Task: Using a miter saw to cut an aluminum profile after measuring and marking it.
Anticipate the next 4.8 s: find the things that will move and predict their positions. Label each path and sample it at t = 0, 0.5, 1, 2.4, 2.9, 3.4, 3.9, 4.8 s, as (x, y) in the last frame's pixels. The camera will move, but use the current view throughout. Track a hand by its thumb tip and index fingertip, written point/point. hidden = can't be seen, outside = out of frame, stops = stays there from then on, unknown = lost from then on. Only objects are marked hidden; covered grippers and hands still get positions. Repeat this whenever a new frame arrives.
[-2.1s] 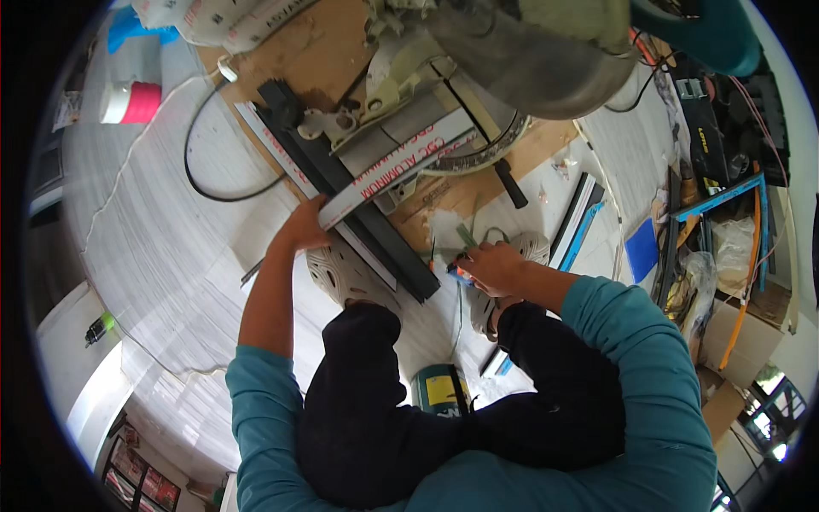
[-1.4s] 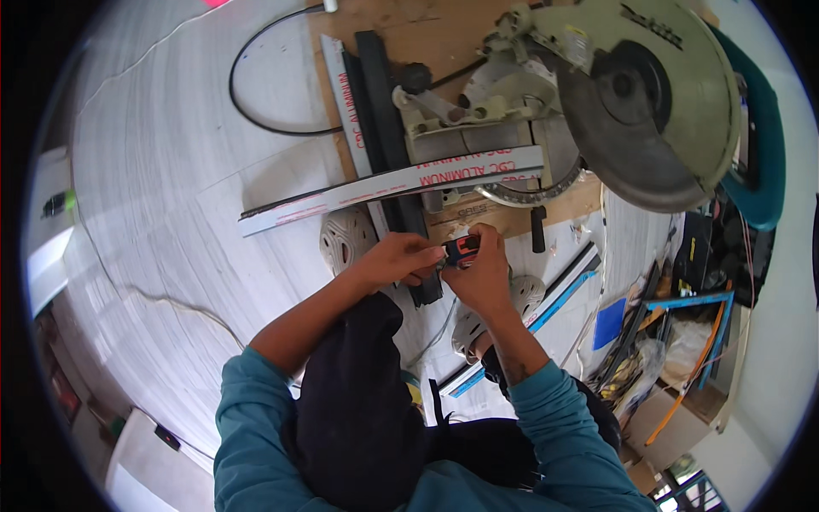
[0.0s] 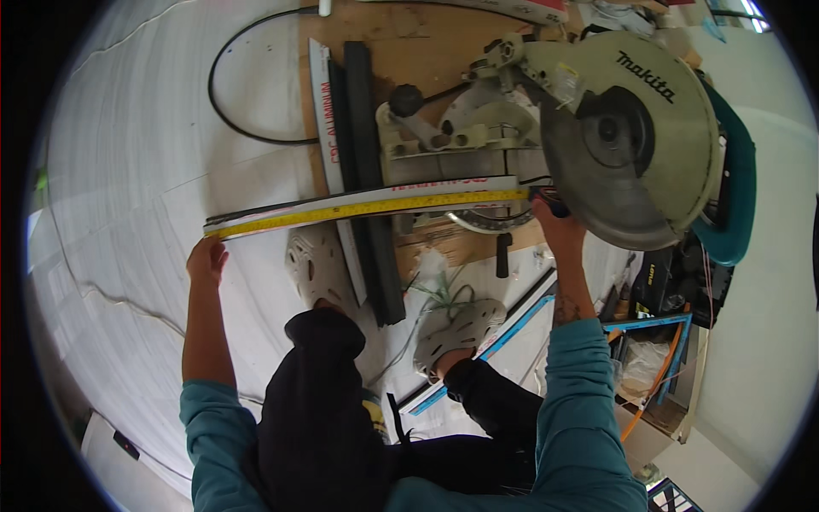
blue and orange tape measure: (553, 200) (541, 205) (546, 213) stops
orange marking tool: hidden hidden (431, 288) hidden (448, 250) (568, 280) (559, 249) (535, 196)
left hand: (212, 235)/(212, 236) (202, 222)/(198, 222) (364, 210)/(367, 175) (460, 199)/(455, 184) stops
right hand: (540, 200)/(557, 187) (523, 205)/(543, 184) (516, 207)/(535, 188) (395, 287)/(396, 275) (440, 262)/(442, 248) (553, 302)/(544, 246) (534, 243)/(540, 224) (511, 199)/(510, 195)

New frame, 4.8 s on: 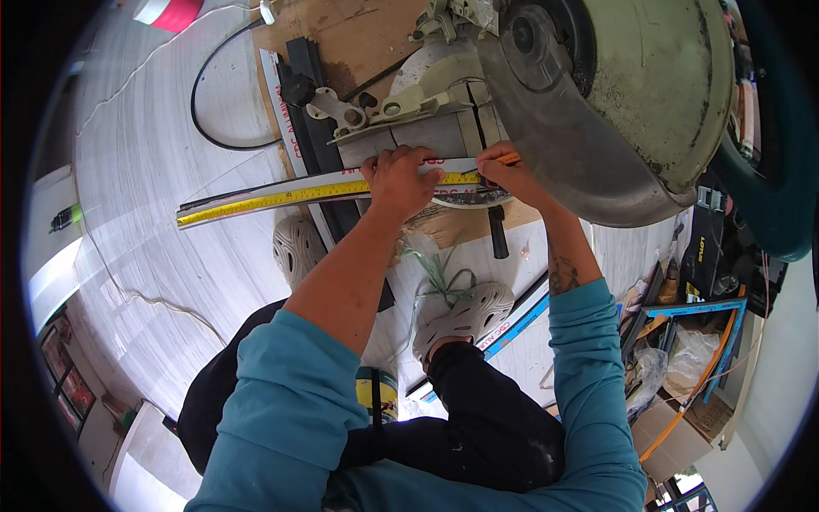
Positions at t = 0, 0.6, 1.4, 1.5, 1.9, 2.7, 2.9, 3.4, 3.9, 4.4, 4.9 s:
white aluminum profile with red lettering: (325, 183) (325, 183) (325, 183) (325, 183) (325, 183) (325, 183) (325, 183) (325, 183) (321, 185) (316, 169) (327, 166)
blue and orange tape measure: (493, 180) (493, 180) (493, 180) (493, 180) (493, 180) (512, 198) (530, 220) (452, 261) (445, 219) stops
orange marking tool: (505, 159) (503, 162) (529, 196) (533, 201) (418, 281) (403, 287) stops
left hand: (437, 176)/(430, 161) (437, 175)/(430, 160) (436, 176)/(428, 161) (435, 175)/(425, 160) (434, 174)/(427, 160) (367, 192)/(366, 174) (326, 212)/(322, 196) (220, 218)/(207, 213) (212, 195)/(206, 197) (208, 215)/(209, 220) (217, 223)/(212, 222)
right hand: (482, 166)/(484, 162) (479, 166)/(480, 164) (550, 170)/(551, 162) (527, 222)/(529, 211) (439, 300)/(436, 287) (490, 201)/(517, 178) (507, 216)/(538, 195) (445, 269)/(463, 246) (471, 183)/(483, 190) (486, 131)/(494, 138) (470, 133)/(475, 131)

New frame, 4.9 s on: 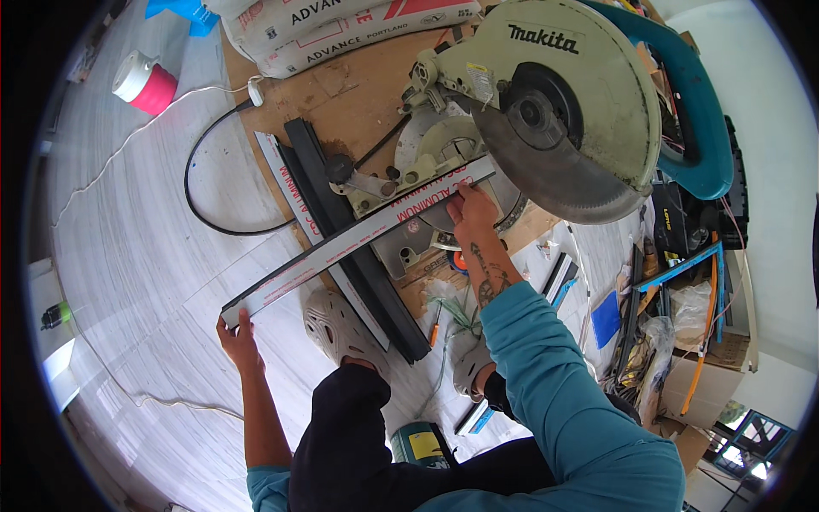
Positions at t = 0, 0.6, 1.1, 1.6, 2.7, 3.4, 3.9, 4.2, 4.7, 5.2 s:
white aluminum profile with red lettering: (356, 236) (353, 236) (346, 239) (346, 239) (355, 228) (336, 240) (334, 242) (339, 242) (345, 235) (348, 236)
Makita miter saw head with teal handle: (566, 109) (566, 109) (566, 109) (566, 109) (566, 109) (566, 109) (566, 109) (566, 109) (566, 109) (540, 160)
left hand: (238, 310)/(229, 311) (249, 305)/(231, 311) (246, 308)/(227, 313) (239, 308)/(224, 312) (268, 274)/(218, 264) (399, 214)/(363, 202) (400, 214)/(361, 200) (409, 223)/(364, 203) (399, 218)/(350, 196) (398, 217)/(354, 194)
right hand: (462, 184)/(464, 182) (459, 183)/(465, 182) (458, 183)/(465, 181) (453, 185)/(461, 185) (440, 182)/(449, 184) (455, 179)/(455, 184) (456, 180)/(456, 186) (461, 180)/(458, 188) (748, 61)/(744, 43) (611, 209)/(621, 207)

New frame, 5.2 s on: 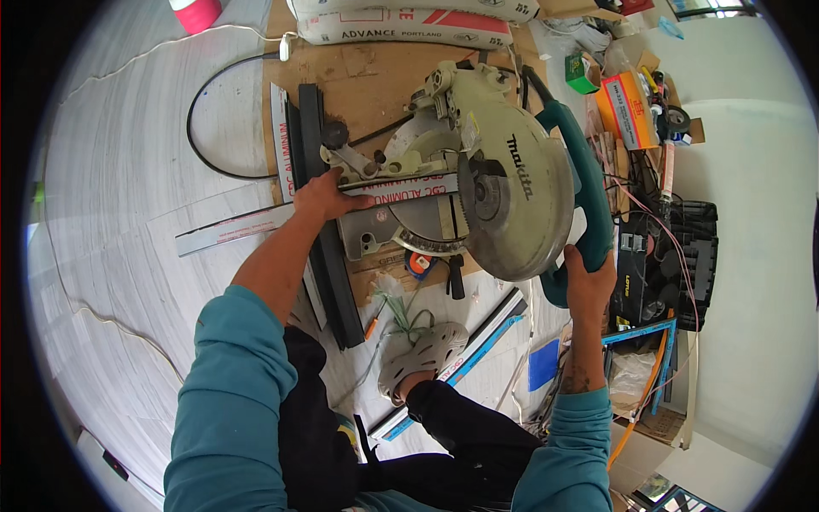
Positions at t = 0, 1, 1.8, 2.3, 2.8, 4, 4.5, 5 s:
white aluminum profile with red lettering: (320, 206) (322, 206) (317, 206) (345, 190) (347, 174) (288, 230) hidden (70, 246)
Makita miter saw head with teal handle: (516, 186) (516, 190) (501, 191) (520, 191) (516, 196) (532, 192) (544, 141) (544, 141)
left hand: (371, 204)/(337, 172) (370, 205)/(339, 176) (360, 208)/(331, 180) (363, 197)/(340, 169) (345, 178)/(345, 161) (279, 244)/(270, 232) unknown
right hand: (570, 247)/(581, 249) (620, 228)/(581, 235) (588, 237)/(555, 246) (578, 237)/(553, 251) (575, 240)/(544, 247) (620, 207)/(579, 216) (582, 280)/(585, 277) (402, 257)/(429, 253)

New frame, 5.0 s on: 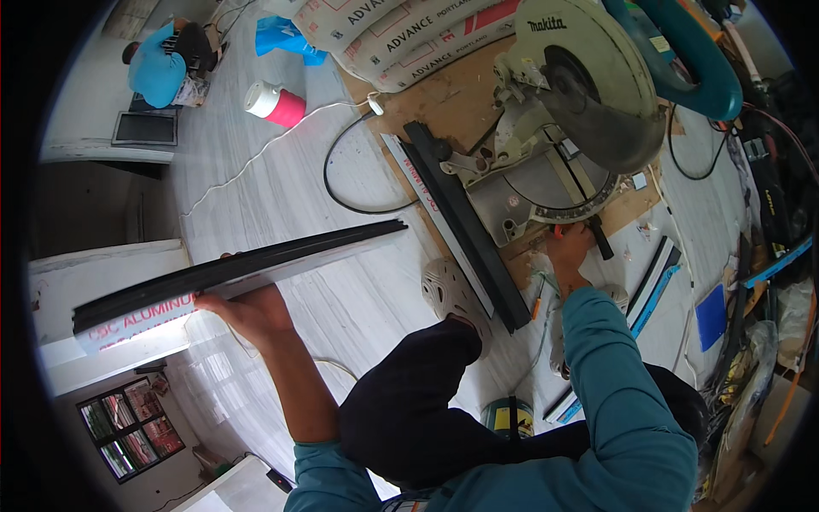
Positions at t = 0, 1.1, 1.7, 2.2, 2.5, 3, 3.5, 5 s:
white aluminum profile with red lettering: (250, 271) (600, 257) (649, 251) (443, 183) (366, 218) (359, 231) (360, 225) (294, 251)
blue and orange tape measure: (561, 232) (649, 390) hidden (636, 429) (653, 414) (653, 415) (652, 415) (559, 322)
left hand: (194, 314)/(206, 266) (588, 440)/(571, 353) (612, 414)/(607, 343) (333, 341)/(380, 247) (192, 310)/(217, 254) (168, 318)/(197, 272) (166, 319)/(201, 263) (180, 343)/(210, 284)
right hand: (550, 233)/(573, 223) (697, 382)/(660, 344) unknown

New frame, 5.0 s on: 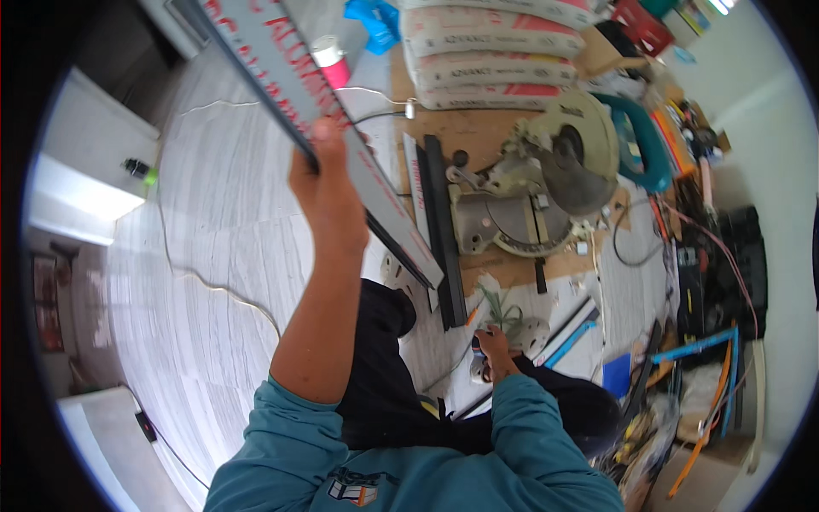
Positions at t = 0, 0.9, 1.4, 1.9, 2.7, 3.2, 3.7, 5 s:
white aluminum profile with red lettering: (352, 160) (359, 182) (373, 175) (435, 227) (442, 241) stops
blue and orange tape measure: (482, 343) (482, 338) (482, 333) hidden hidden (476, 325) (488, 329) (483, 329)
left hand: (315, 124)/(340, 119) (321, 112)/(354, 122) (338, 100)/(362, 117) (381, 104)/(358, 103) (423, 105)/(420, 96) (409, 110)/(409, 101) (451, 122)/(445, 104) (363, 125)/(371, 118)
right hand: (474, 333)/(485, 329) (436, 321)/(458, 284) (423, 319)/(441, 291) (448, 327)/(462, 311) (461, 312)/(481, 303) (462, 340)/(474, 317) (470, 333)/(489, 318) (467, 334)/(488, 318)

